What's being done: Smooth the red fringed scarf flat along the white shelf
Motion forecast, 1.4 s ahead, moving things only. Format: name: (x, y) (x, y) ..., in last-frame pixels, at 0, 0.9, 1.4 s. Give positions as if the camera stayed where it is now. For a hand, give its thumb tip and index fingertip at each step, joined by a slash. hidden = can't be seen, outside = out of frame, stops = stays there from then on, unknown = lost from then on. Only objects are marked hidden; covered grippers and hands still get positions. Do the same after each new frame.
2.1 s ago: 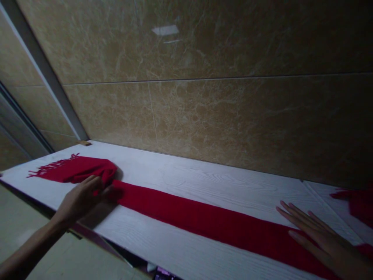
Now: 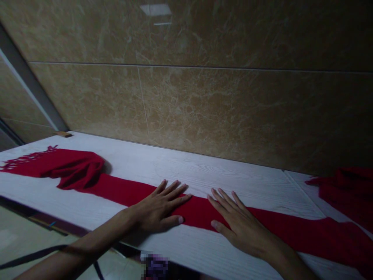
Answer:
red fringed scarf: (199, 212) (182, 211) (179, 209)
left hand: (182, 222)/(192, 196) (56, 177)/(71, 163) (77, 168)/(73, 169)
right hand: (211, 223)/(205, 198) (197, 227)/(193, 203) (205, 200)/(199, 183)

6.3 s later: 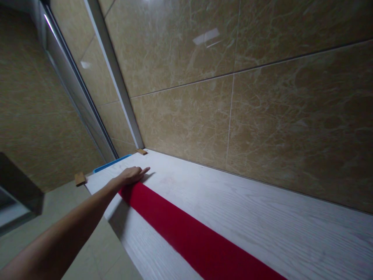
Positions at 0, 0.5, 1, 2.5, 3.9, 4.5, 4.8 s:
red fringed scarf: hidden (239, 272) outside outside outside outside outside

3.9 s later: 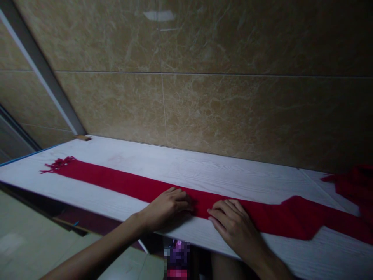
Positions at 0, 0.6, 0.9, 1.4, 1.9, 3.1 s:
red fringed scarf: (201, 204) (202, 205) (201, 205) (199, 204) (196, 206) (185, 201)
left hand: (190, 215)/(194, 215) (190, 214)/(192, 213) (190, 217)/(193, 216) (187, 199)/(193, 187) (187, 217)/(194, 195) (178, 205)/(184, 185)
right hand: (213, 215)/(207, 215) (214, 213)/(210, 219) (213, 214)/(210, 220) (208, 205)/(203, 191) (202, 216)/(201, 195) (183, 210)/(183, 189)

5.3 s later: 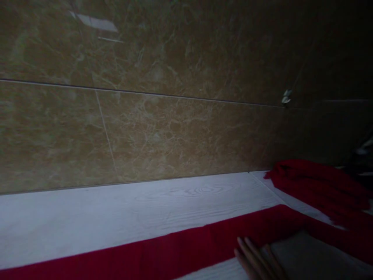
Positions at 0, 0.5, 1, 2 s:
red fringed scarf: hidden hidden (168, 251) (197, 243)

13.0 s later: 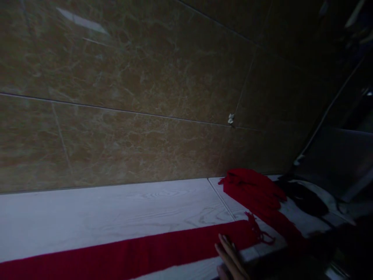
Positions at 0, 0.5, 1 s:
red fringed scarf: (111, 261) (121, 251) (112, 233)
right hand: (221, 263)/(217, 244) (194, 228)/(194, 212) (190, 202)/(190, 191)

